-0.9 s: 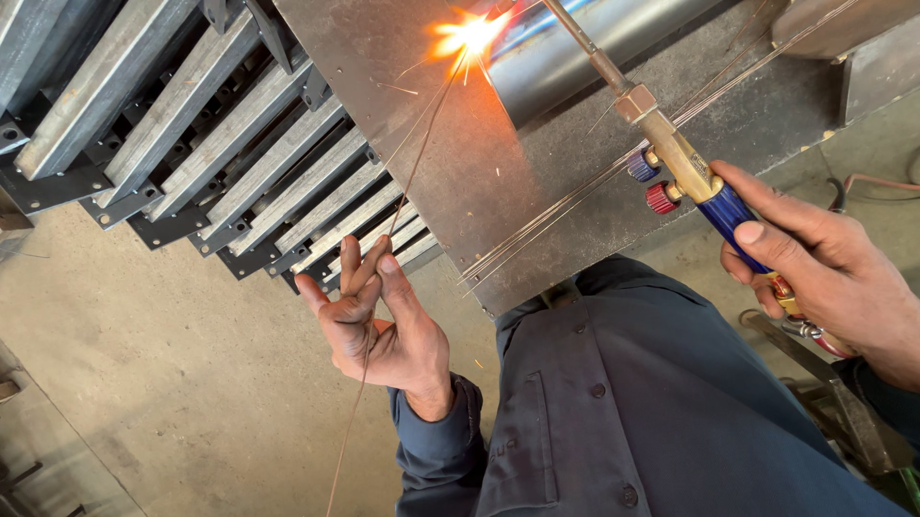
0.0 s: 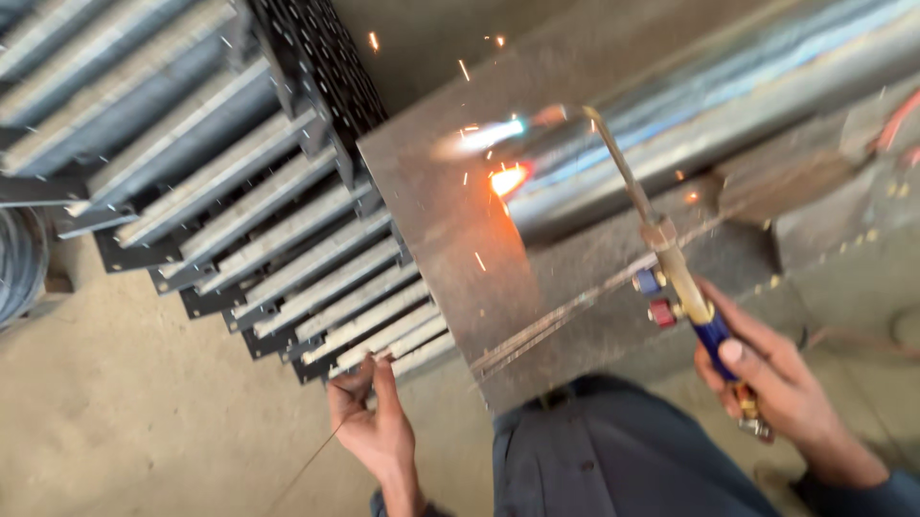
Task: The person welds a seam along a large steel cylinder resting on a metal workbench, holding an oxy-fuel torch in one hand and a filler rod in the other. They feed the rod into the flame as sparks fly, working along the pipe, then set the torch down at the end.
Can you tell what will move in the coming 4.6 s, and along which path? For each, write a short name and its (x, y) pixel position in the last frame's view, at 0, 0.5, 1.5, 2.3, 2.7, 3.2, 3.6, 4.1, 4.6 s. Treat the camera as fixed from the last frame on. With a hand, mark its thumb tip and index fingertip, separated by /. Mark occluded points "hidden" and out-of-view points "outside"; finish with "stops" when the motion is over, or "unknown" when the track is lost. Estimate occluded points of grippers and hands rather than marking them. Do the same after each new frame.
oxy-fuel torch with blue handle: (678, 276) (675, 271) (566, 338) (474, 424) (454, 473) (464, 481) (479, 473) (492, 464) (492, 449)
thin copper-colored filler rod: (349, 412) (486, 340) hidden (551, 304) (551, 304) (551, 304) (551, 304) (551, 304) hidden
left hand: (383, 364)/(374, 378) (491, 319)/(492, 313) (568, 398)/(597, 390) (495, 484)/(490, 473) outside outside outside/(457, 508) (528, 505)/(514, 489) outside
right hand: (725, 347)/(701, 289) (724, 348)/(694, 288) (543, 399)/(513, 354) (510, 440)/(480, 410) (484, 474)/(450, 453) (495, 473)/(470, 459) (473, 481)/(475, 461) (500, 485)/(478, 472) (504, 494)/(478, 480)

